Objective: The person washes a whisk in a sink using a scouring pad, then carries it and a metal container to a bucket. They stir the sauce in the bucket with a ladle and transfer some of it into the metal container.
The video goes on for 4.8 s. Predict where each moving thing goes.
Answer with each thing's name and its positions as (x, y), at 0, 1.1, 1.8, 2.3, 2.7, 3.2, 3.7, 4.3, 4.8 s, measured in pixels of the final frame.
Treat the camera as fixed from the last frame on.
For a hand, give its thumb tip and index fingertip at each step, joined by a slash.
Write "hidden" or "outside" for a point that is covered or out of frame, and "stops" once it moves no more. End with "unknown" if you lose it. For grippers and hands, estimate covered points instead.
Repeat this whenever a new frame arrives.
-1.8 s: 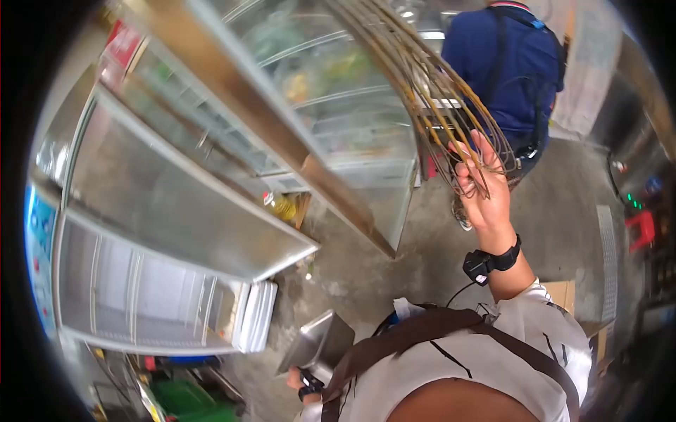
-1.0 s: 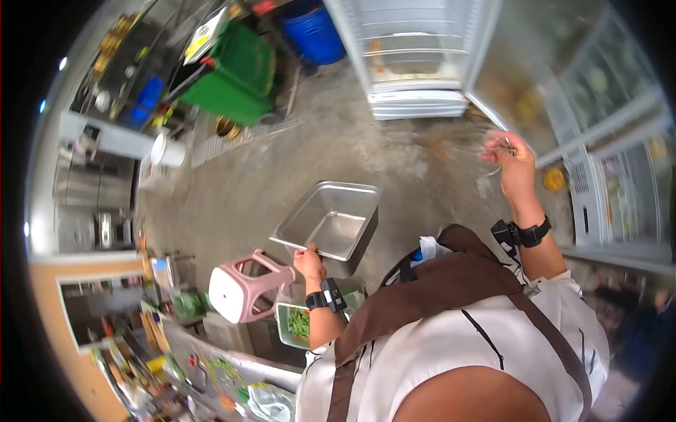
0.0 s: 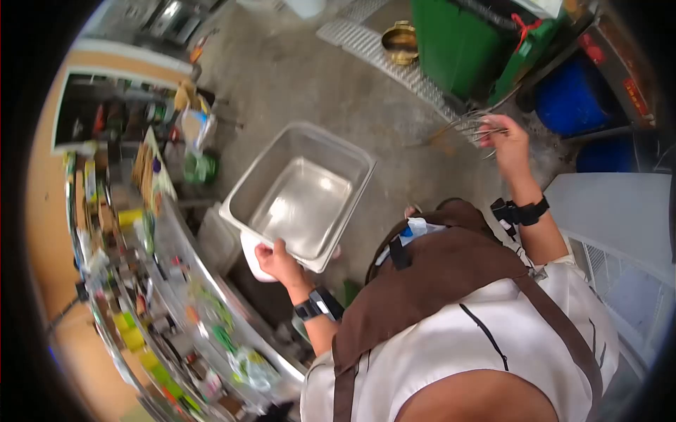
large metal whisk: (459, 128) outside outside outside hidden hidden hidden outside outside
rectangular steel container: (299, 196) outside outside outside outside outside hidden hidden hidden
left hand: (279, 242)/(274, 242) outside outside outside outside outside unknown
right hand: (493, 131)/(485, 115) outside outside unknown

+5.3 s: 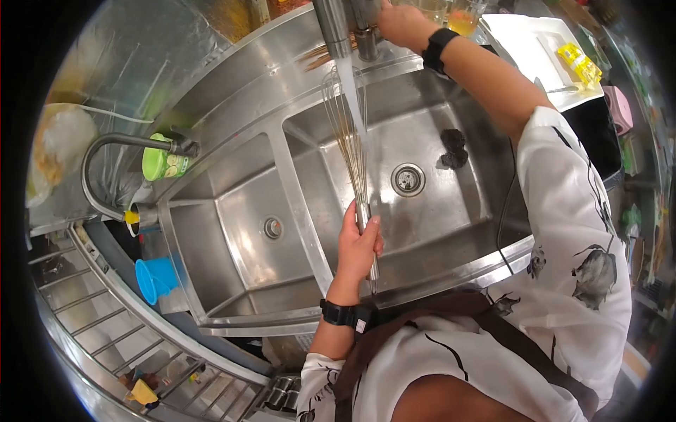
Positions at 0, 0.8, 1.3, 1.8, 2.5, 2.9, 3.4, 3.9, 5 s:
large metal whisk: (356, 164) (373, 166) (376, 173) (364, 175) (367, 181) (376, 172) (370, 169) (370, 167) (369, 173)
steel wool scouring pad: (453, 149) (451, 141) (402, 160) (368, 131) (375, 147) (384, 184) (367, 181) (367, 167) (371, 148)
left hand: (377, 219)/(361, 200) (385, 230)/(374, 215) (392, 226)/(385, 214) (384, 226)/(378, 206) (384, 217)/(378, 210) (385, 217)/(385, 214) (385, 221)/(380, 220) (384, 216)/(376, 211) (382, 224)/(376, 202)
right hand: (386, 24)/(391, 16) (449, 154)/(446, 149) (405, 182)/(405, 158) (377, 143)/(362, 125) (376, 155)/(371, 138) (385, 201)/(385, 177) (377, 196)/(365, 183) (376, 176)/(368, 165) (374, 156)/(366, 146)

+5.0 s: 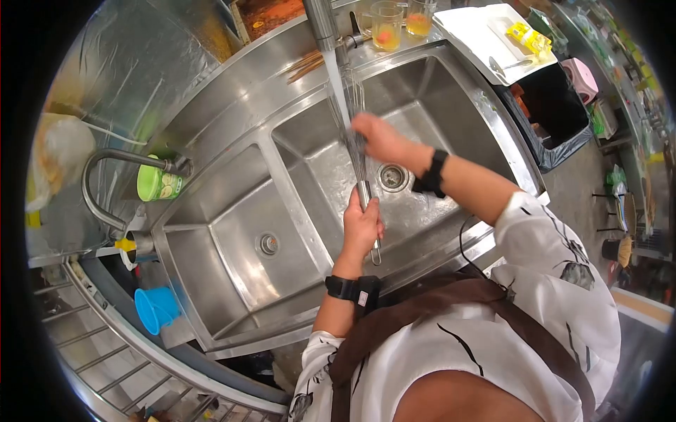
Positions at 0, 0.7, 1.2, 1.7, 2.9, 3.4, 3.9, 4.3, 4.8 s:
large metal whisk: (357, 156) (355, 158) (366, 163) (370, 162) (353, 167) (348, 171) (353, 167) (345, 171) (333, 168)
steel wool scouring pad: (356, 134) (354, 99) (368, 115) (366, 99) (341, 117) (374, 104) (355, 164) (389, 111) (335, 163)
left hand: (376, 200)/(367, 183) (371, 201)/(369, 192) (380, 204)/(379, 202) (382, 204)/(381, 205) (368, 212)/(352, 190) (363, 215)/(363, 203) (370, 204)/(367, 198) (354, 202)/(361, 193) (338, 193)/(357, 210)
right hand: (360, 142)/(351, 133) (353, 110)/(353, 96) (376, 124)/(368, 114) (375, 118)/(368, 107) (352, 130)/(343, 122) (372, 101)/(373, 92) (357, 185)/(352, 167) (394, 104)/(388, 101) (339, 178)/(328, 159)

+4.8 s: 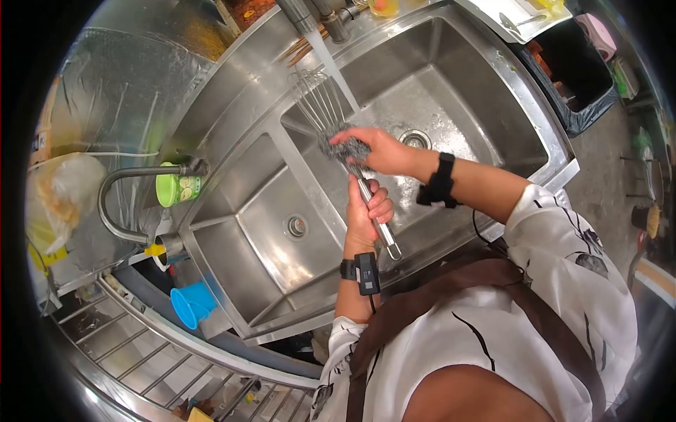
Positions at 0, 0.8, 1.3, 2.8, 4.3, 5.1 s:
large metal whisk: (343, 151) (358, 154) (346, 164) (361, 158) (365, 156) (384, 167)
steel wool scouring pad: (344, 146) (371, 142) (362, 149) (358, 129) (362, 85) (410, 87)
left hand: (352, 176)/(373, 191) (378, 181)/(383, 198) (375, 190)/(379, 207) (370, 181)/(385, 192) (384, 187)/(383, 180) (397, 205)/(401, 192)
right hand: (351, 160)/(336, 143) (371, 157)/(366, 135) (360, 163)/(349, 144) (366, 140)/(351, 128) (368, 93)/(366, 79) (409, 87)/(413, 77)

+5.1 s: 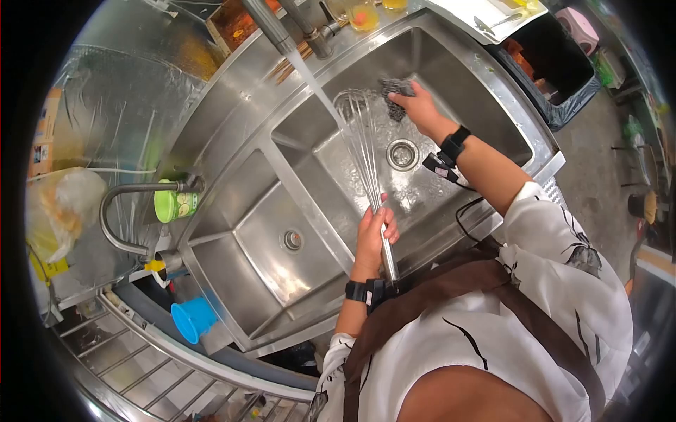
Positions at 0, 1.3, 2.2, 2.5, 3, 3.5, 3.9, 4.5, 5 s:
large metal whisk: (369, 174) (380, 146) (340, 133) (318, 156) (314, 178) (344, 211) (382, 176) (507, 177) (508, 195)
steel wool scouring pad: (395, 97) (389, 102) (390, 129) stops
steel gooseneck faucet with lever: (290, 25) (290, 25) (277, 3) (276, 8) stops
left hand: (383, 209)/(387, 197) (402, 174)/(400, 169) (357, 132)/(358, 129) (351, 159)/(346, 154) (346, 184)/(345, 178) (370, 221)/(373, 192) (387, 245)/(377, 216) (404, 271)/(394, 251) (388, 324)/(375, 313)
right hand: (389, 96)/(393, 87) (420, 113)/(423, 93) (336, 27)/(340, 22) (318, 14)/(319, 12) (335, 86)/(339, 76) (399, 246)/(400, 229) (435, 245)/(438, 230) (528, 249)/(529, 236) (531, 235)/(531, 223)

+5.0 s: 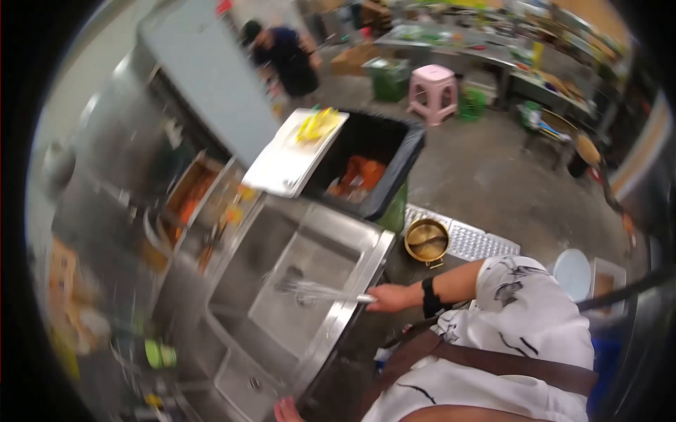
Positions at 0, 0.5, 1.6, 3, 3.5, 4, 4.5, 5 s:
large metal whisk: (325, 292) (322, 286) (299, 376) (504, 254) (555, 247) (577, 211) (591, 210) (598, 226)
rectangular steel container: hidden outside outside (208, 353) (384, 186) (527, 93) (545, 91) (561, 121)
left hand: (282, 405)/(279, 401) outside outside (205, 420)/outside (299, 299)/(272, 324) (464, 111)/(466, 116) (490, 95)/(492, 91) (522, 115)/(523, 113)
right hand: (369, 310)/(372, 300) (375, 305)/(378, 301) (350, 384)/(356, 379) (499, 307)/(503, 310) (546, 282)/(545, 290) (572, 229)/(570, 237) (586, 219)/(583, 227) (593, 228)/(590, 238)

